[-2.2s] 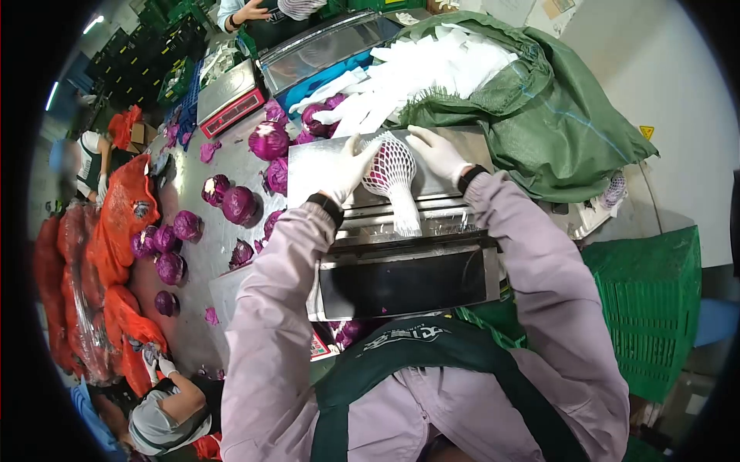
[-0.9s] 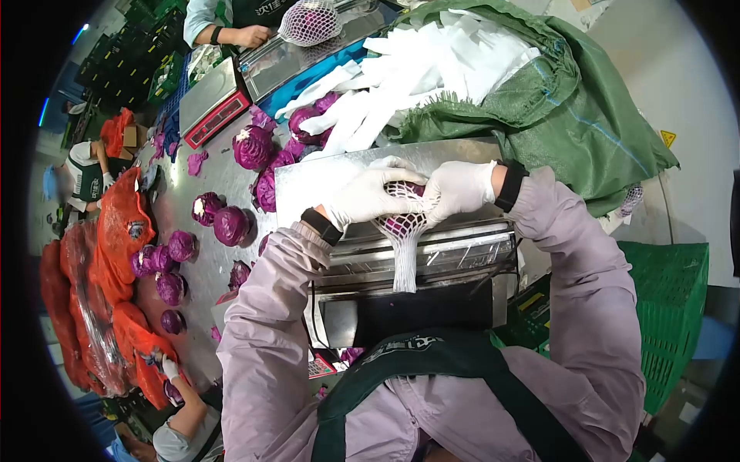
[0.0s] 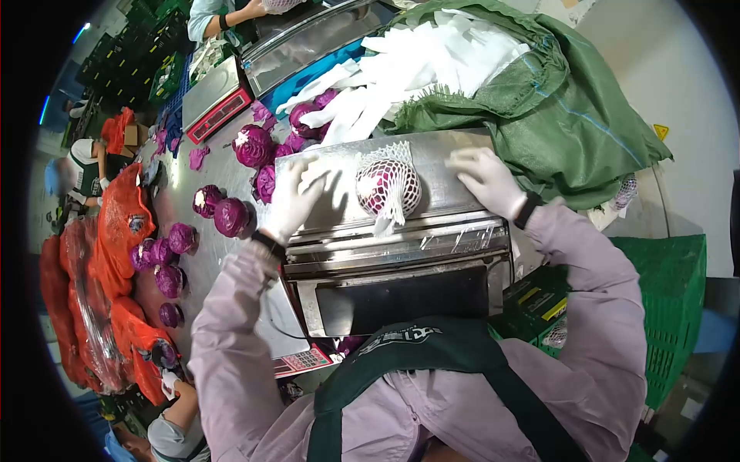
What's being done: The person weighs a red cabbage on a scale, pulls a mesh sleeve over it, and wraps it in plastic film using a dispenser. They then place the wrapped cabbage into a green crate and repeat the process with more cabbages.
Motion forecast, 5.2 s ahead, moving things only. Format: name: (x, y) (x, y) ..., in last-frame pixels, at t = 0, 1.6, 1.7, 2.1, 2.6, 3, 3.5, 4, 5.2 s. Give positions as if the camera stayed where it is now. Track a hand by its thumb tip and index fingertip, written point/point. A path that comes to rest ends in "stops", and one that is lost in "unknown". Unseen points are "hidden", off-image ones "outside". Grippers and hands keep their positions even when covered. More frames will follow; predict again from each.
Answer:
red cabbage in white mesh: (387, 188) (411, 320) (412, 323) (393, 336) (414, 385) (532, 352) hidden hidden hidden
red cabbage: (232, 217) (232, 217) (232, 217) (232, 217) (232, 217) (232, 217) (232, 217) (235, 215) (250, 324)
clear plastic film piece: hidden (414, 316) (410, 324) (395, 338) (417, 384) (532, 352) hidden hidden hidden
left hand: (324, 189)/(320, 162) (346, 334)/(361, 335) (338, 336)/(350, 339) (382, 345)/(387, 343) (486, 392)/(485, 377) (526, 394)/(524, 381) (290, 301)/(291, 286) (224, 199)/(217, 223) (256, 331)/(226, 321)
right hand: (462, 181)/(451, 167) (471, 321)/(458, 317) (477, 320)/(468, 315) (425, 339)/(427, 339) (401, 351)/(396, 343) (533, 350)/(538, 334) (567, 318)/(560, 313) (297, 131)/(296, 123) (334, 339)/(324, 332)

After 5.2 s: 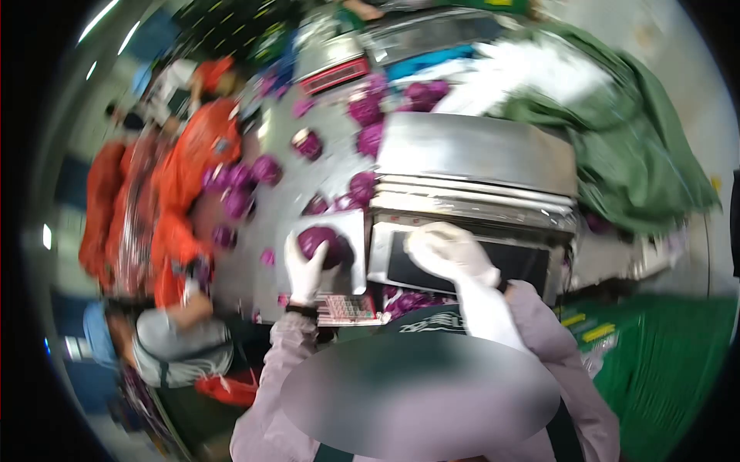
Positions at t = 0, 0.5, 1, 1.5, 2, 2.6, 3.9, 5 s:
red cabbage: (319, 247) (313, 223) (313, 223) (334, 279) (381, 299) (482, 147) (482, 146) (447, 306)
white foam mesh sleeve: (486, 306) (420, 316) (314, 241) (329, 277) (379, 302) (481, 151) (482, 148) (447, 305)
clear plastic film piece: hidden hidden hidden hidden hidden hidden (481, 154) (453, 305)
left hand: (327, 247)/(300, 231) (377, 281)/(377, 273) (297, 247)/(300, 246) (312, 266)/(333, 258) (315, 281)/(329, 283) (466, 133)/(483, 141) (449, 153)/(460, 116) (412, 300)/(416, 310)
right hand: (422, 247)/(412, 241) (390, 252)/(385, 243) (324, 209)/(328, 204) (324, 254)/(332, 256) (393, 255)/(375, 258) (502, 142)/(495, 129) (507, 146)/(493, 116) (504, 322)/(499, 327)

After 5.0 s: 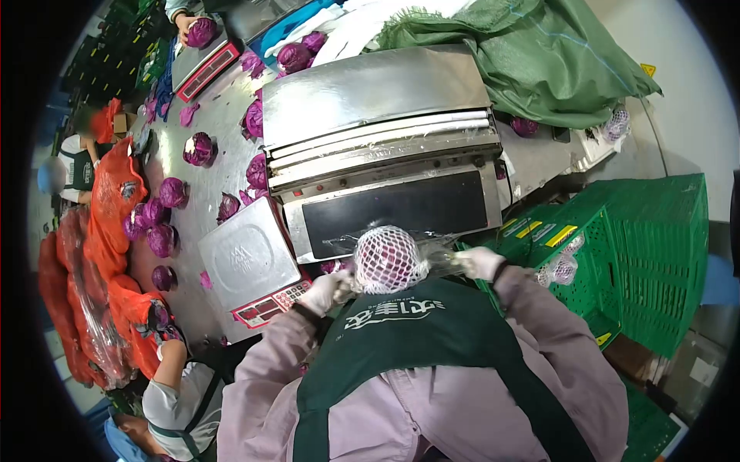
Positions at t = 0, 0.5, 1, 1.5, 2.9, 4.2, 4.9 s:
red cabbage: (387, 259) (511, 299) hidden hidden hidden hidden hidden
red cabbage: (173, 193) (173, 193) (173, 193) (173, 193) (218, 281) stops
white foam mesh sleeve: (387, 259) (511, 298) hidden hidden hidden hidden hidden
white foam mesh sleeve: hidden hidden hidden hidden (235, 21) hidden (360, 326)
clear plastic film piece: (393, 256) (514, 298) hidden hidden hidden hidden hidden
left hand: (349, 267)/(357, 275) (522, 263)/(518, 265) (456, 214)/(458, 191) (161, 263)/(174, 267) (223, 280)/(192, 289) (287, 275)/(292, 260) (315, 289)/(318, 280)
right hand: (454, 255)/(451, 261) (501, 291)/(496, 290) (552, 257)/(553, 251) (552, 153)/(558, 144) (259, 15)/(249, 11) unknown

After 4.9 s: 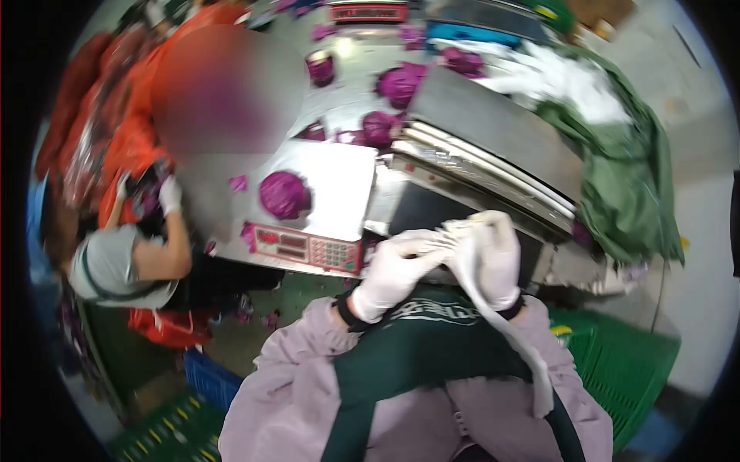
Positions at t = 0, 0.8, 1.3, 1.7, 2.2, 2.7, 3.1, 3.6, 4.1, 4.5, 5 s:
red cabbage: (283, 194) (287, 203) (408, 196) (515, 206) (533, 145) (554, 108) (554, 108) (511, 140) (468, 241) (444, 263) (500, 312)
white foam mesh sleeve: (491, 306) (281, 201) (404, 207) (517, 202) (528, 150) (552, 111) (552, 111) (510, 142) (469, 240) (444, 263) (501, 312)
clear plastic film piece: hidden hidden hidden hidden hidden (515, 180) (539, 179) (523, 136) (492, 231) (451, 264) (515, 312)
left hand: (442, 259)/(447, 253) (272, 202)/(278, 198) (371, 163)/(405, 160) (479, 170)/(505, 178) (519, 110)/(501, 93) (461, 140)/(486, 138) (476, 139)/(478, 140) (511, 140)/(517, 127) (438, 227)/(441, 236) (396, 252)/(393, 264) (522, 279)/(524, 277)
right hand: (475, 226)/(473, 220) (297, 173)/(303, 182) (460, 203)/(443, 193) (584, 184)/(563, 171) (552, 155)/(543, 144) (557, 184)/(552, 166) (581, 211)/(576, 208) (539, 155)/(538, 131) (534, 270)/(522, 267) (498, 286)/(494, 291) (515, 287)/(494, 290)

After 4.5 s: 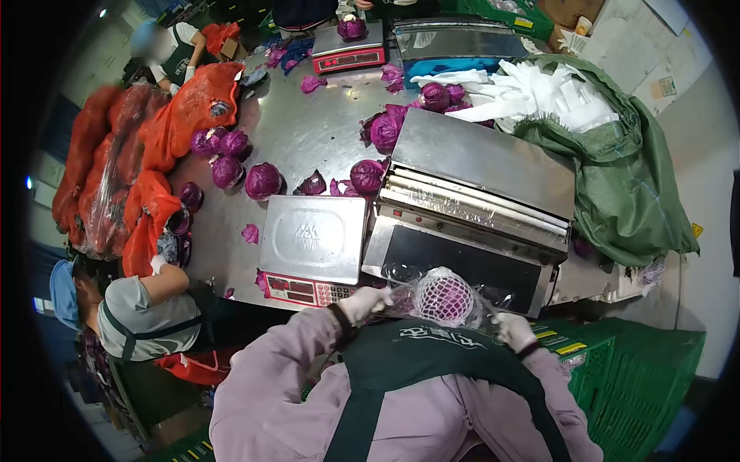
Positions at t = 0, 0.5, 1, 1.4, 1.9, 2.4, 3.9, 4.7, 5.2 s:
red cabbage: (443, 296) (488, 341) (573, 388) hidden hidden hidden hidden hidden hidden
red cabbage: (434, 97) (434, 97) (434, 97) (434, 97) (437, 90) (377, 80) (306, 244) stops
white foam mesh sleeve: (443, 296) (489, 341) (574, 387) hidden hidden hidden hidden hidden hidden
white foam mesh sleeve: hidden hidden hidden hidden (452, 107) (548, 74) (423, 349) (409, 301) (416, 276)
clear plastic film piece: (445, 297) (492, 342) (575, 387) hidden hidden hidden hidden hidden hidden
left hand: (391, 291)/(389, 302) (498, 310)/(502, 307) (472, 230)/(476, 223) (376, 89)/(378, 91) (443, 96)/(430, 80) (385, 83)/(365, 70) (340, 294)/(348, 302) (322, 282)/(338, 281) (369, 169)/(356, 143)
right hand: (497, 313)/(493, 318) (491, 318)/(472, 321) (560, 377)/(579, 369) (599, 369)/(601, 368) (458, 95)/(448, 87) (588, 45)/(590, 37) (386, 301)/(373, 310) (394, 306)/(388, 298) (417, 262)/(405, 267)

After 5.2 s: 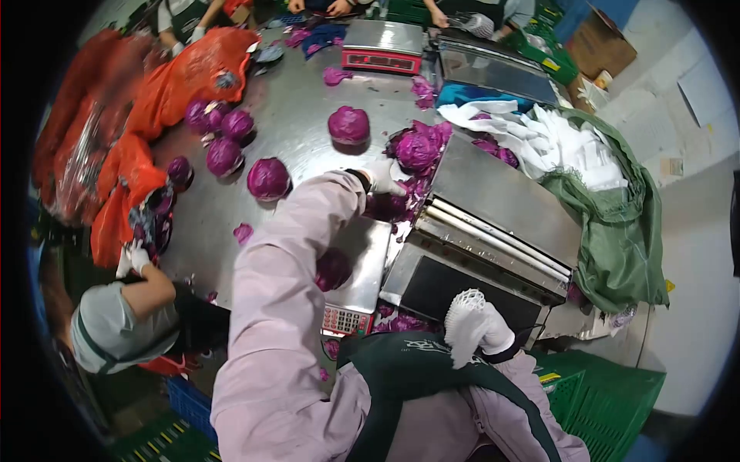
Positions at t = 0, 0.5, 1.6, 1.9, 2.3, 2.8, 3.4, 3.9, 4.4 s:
red cabbage: (331, 269) (331, 269) (331, 269) (331, 269) (331, 269) (331, 269) (331, 269) (338, 285) (382, 363)
red cabbage: (390, 201) (326, 186) (281, 262) (281, 262) (281, 262) (281, 262) (281, 262) (290, 289) (313, 362)
white foam mesh sleeve: (466, 326) (441, 317) (403, 354) (398, 310) (410, 339) (385, 341) (329, 292) (318, 284) (353, 363)
left hand: (405, 195)/(390, 161) (333, 175)/(320, 172) (399, 338)/(410, 325) (364, 318)/(380, 299) (374, 346)/(404, 331) (335, 319)/(369, 310) (288, 279)/(278, 266) (281, 266)/(295, 267) (299, 326)/(321, 321)
right hand: (470, 314)/(452, 315) (451, 312)/(437, 310) (410, 342)/(388, 329) (424, 324)/(406, 315) (453, 306)/(422, 299) (419, 341)/(399, 319) (367, 272)/(371, 270) (355, 265)/(360, 264) (372, 304)/(365, 327)

